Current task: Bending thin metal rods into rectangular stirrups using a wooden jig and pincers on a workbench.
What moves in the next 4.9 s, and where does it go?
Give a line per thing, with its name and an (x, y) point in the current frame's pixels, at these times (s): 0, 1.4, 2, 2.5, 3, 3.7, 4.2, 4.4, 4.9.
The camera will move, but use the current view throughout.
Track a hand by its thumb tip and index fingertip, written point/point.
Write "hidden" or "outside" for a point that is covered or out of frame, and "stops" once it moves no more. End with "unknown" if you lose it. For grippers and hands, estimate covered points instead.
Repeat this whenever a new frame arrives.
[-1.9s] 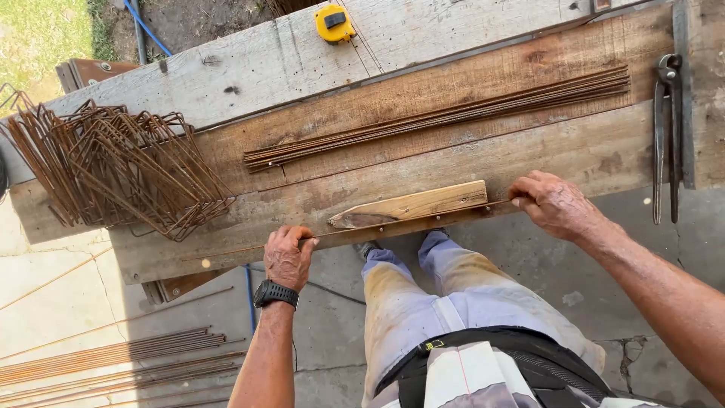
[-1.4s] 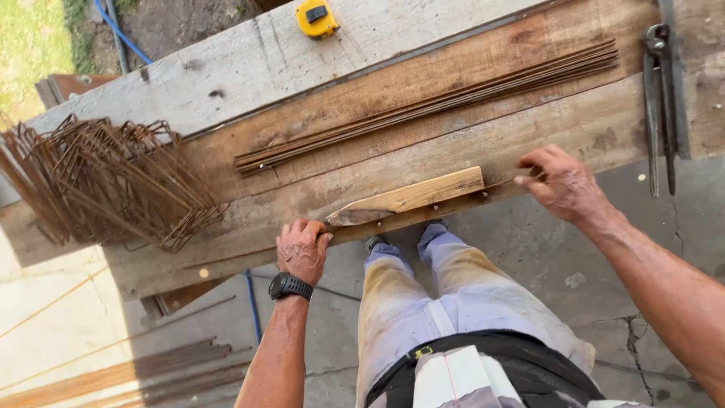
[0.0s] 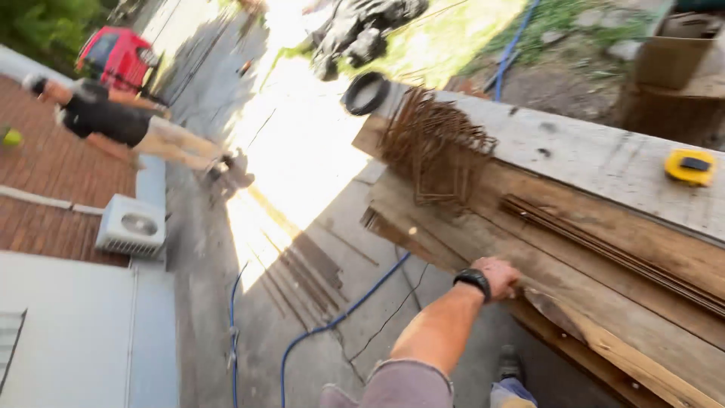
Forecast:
thin rusty metal rod: (532, 314) (492, 300) (490, 299) (489, 293) (486, 294) (486, 301) (489, 295) stops
left hand: (515, 296)/(511, 289) (473, 283)/(465, 280) stops
right hand: (665, 276)/(667, 239) outside outside outside outside outside outside outside outside

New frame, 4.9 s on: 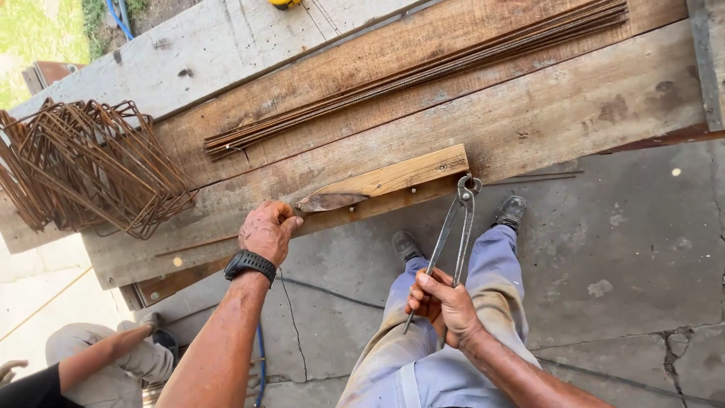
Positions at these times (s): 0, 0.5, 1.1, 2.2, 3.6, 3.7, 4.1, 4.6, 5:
long steel pincers: (450, 247) (453, 251) (528, 251) (616, 126) (619, 151) (607, 175) (584, 174) (579, 176) (557, 215)
thin rusty metal rod: (317, 213) (321, 214) (254, 198) (484, 178) (534, 153) (533, 153) (533, 151) (531, 155) (549, 180)
left hand: (297, 219)/(292, 223) (299, 220)/(291, 225) (255, 200)/(255, 193) (367, 248)/(385, 243) (353, 215)/(361, 227) (353, 214)/(362, 227) stops
right hand: (418, 277)/(422, 285) (431, 278)/(427, 285) (529, 288)/(506, 283) (622, 175)/(624, 168) (649, 168)/(629, 170) (634, 185)/(610, 179) (601, 174)/(574, 186) (583, 187)/(618, 207) (572, 263)/(580, 258)

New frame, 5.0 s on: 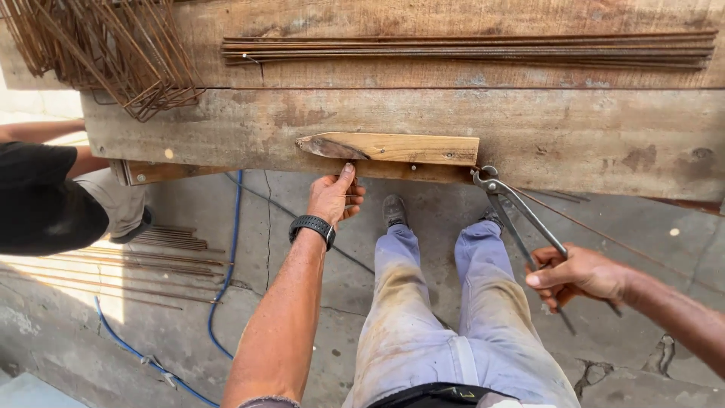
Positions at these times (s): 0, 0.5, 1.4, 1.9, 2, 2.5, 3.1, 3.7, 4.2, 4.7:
long steel pincers: (535, 238) (469, 252) (455, 253) (454, 255) (452, 255) (440, 247) (426, 239) (427, 243) (489, 261) (499, 270)
thin rusty metal rod: (542, 204) (494, 231) (481, 230) (478, 231) (478, 230) (474, 230) (463, 227) (466, 233) (464, 221) (469, 219)
left hand: (351, 164)/(356, 182) (352, 167)/(356, 190) (353, 169)/(358, 189) (350, 170)/(356, 190) (351, 169)/(357, 189) (351, 167)/(357, 189) (351, 168)/(356, 191) (351, 167)/(356, 189) (347, 166)/(365, 194) (321, 164)/(349, 195)
right hand: (527, 285)/(536, 283) (439, 280)/(442, 278) (444, 274)/(424, 267) (449, 279)/(418, 271) (445, 277)/(415, 271) (419, 261)/(400, 267) (398, 248)/(383, 256) (405, 257)/(390, 255) (462, 282)/(464, 281) (464, 294)/(469, 299)

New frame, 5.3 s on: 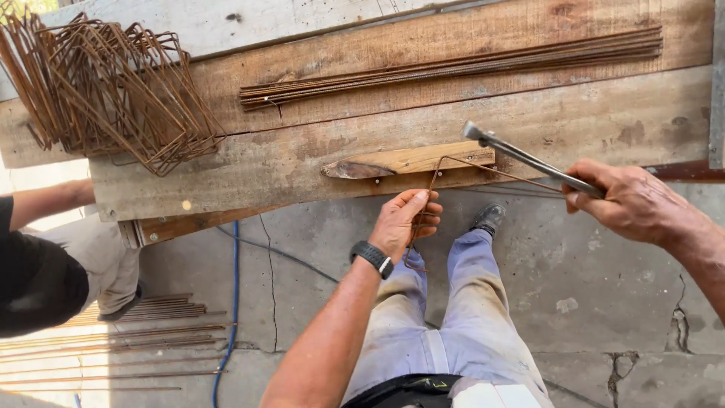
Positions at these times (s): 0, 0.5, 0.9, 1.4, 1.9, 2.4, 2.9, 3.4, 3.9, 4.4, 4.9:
long steel pincers: (544, 168) (526, 130) (560, 129) (610, 190) (596, 186) (600, 181) (591, 184) (583, 192) (520, 243) (496, 242) (506, 246)
thin rusty metal rod: (481, 167) (469, 167) stops
left hand: (426, 194)/(436, 198) (436, 201)/(445, 218) (430, 192)/(447, 197) (433, 169)/(452, 189) stops
right hand: (571, 203)/(570, 199) (557, 157)/(558, 145) (587, 153)/(600, 153) (633, 203)/(613, 210) (624, 190)/(598, 203) (638, 180)/(633, 214) (628, 190)/(611, 214) (623, 239)/(646, 228) (509, 295)/(511, 293) (475, 287)/(475, 290) (507, 275)/(484, 288)

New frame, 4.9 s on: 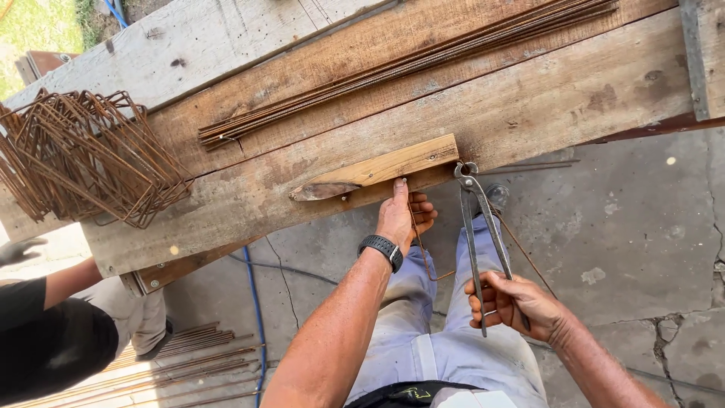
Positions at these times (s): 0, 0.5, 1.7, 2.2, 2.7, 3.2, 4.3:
long steel pincers: (484, 244) (457, 243) (452, 238) (537, 250) (477, 253) (467, 248) (450, 251)
left hand: (398, 179)/(424, 197) (399, 178)/(426, 200) (401, 178)/(426, 203) (401, 180)/(424, 211) stops
right hand: (488, 274)/(468, 291) (432, 287)/(437, 293) (430, 282)/(419, 272) (529, 287)/(511, 303) (487, 284)/(464, 268) (466, 272)/(438, 290) (435, 283)/(421, 288)

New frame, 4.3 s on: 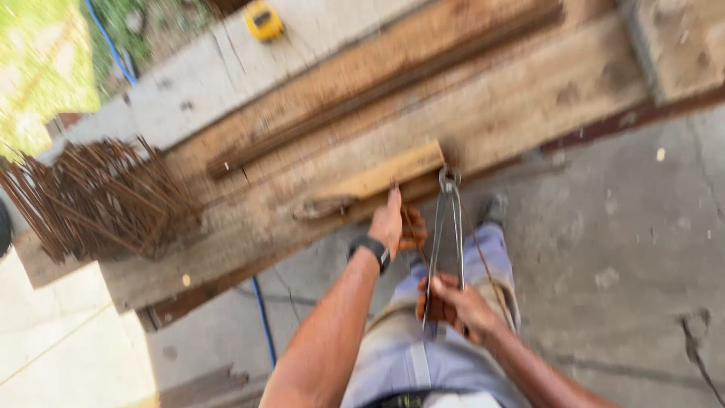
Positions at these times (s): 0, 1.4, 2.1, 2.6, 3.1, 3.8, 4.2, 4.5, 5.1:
long steel pincers: (446, 249) (473, 196) (455, 101) (471, 111) (547, 178) (536, 165) (528, 184) (507, 222) (453, 244)
thin rusty metal rod: (421, 176) hidden (337, 216) (342, 212) (343, 211) (345, 213) (346, 209) (346, 212) (346, 217)
left hand: (393, 188)/(419, 216) (386, 224)/(382, 250) (329, 219)/(348, 231) (338, 211)/(358, 226) (339, 208)/(365, 223) (343, 207)/(369, 220) stops
right hand: (434, 281)/(422, 288) (504, 251)/(509, 246) (487, 136)/(494, 128) (505, 142)/(514, 138) (590, 180)/(565, 190) (572, 162)/(564, 181) (565, 210)/(583, 219) (521, 265)/(523, 275) (437, 284)/(437, 292)

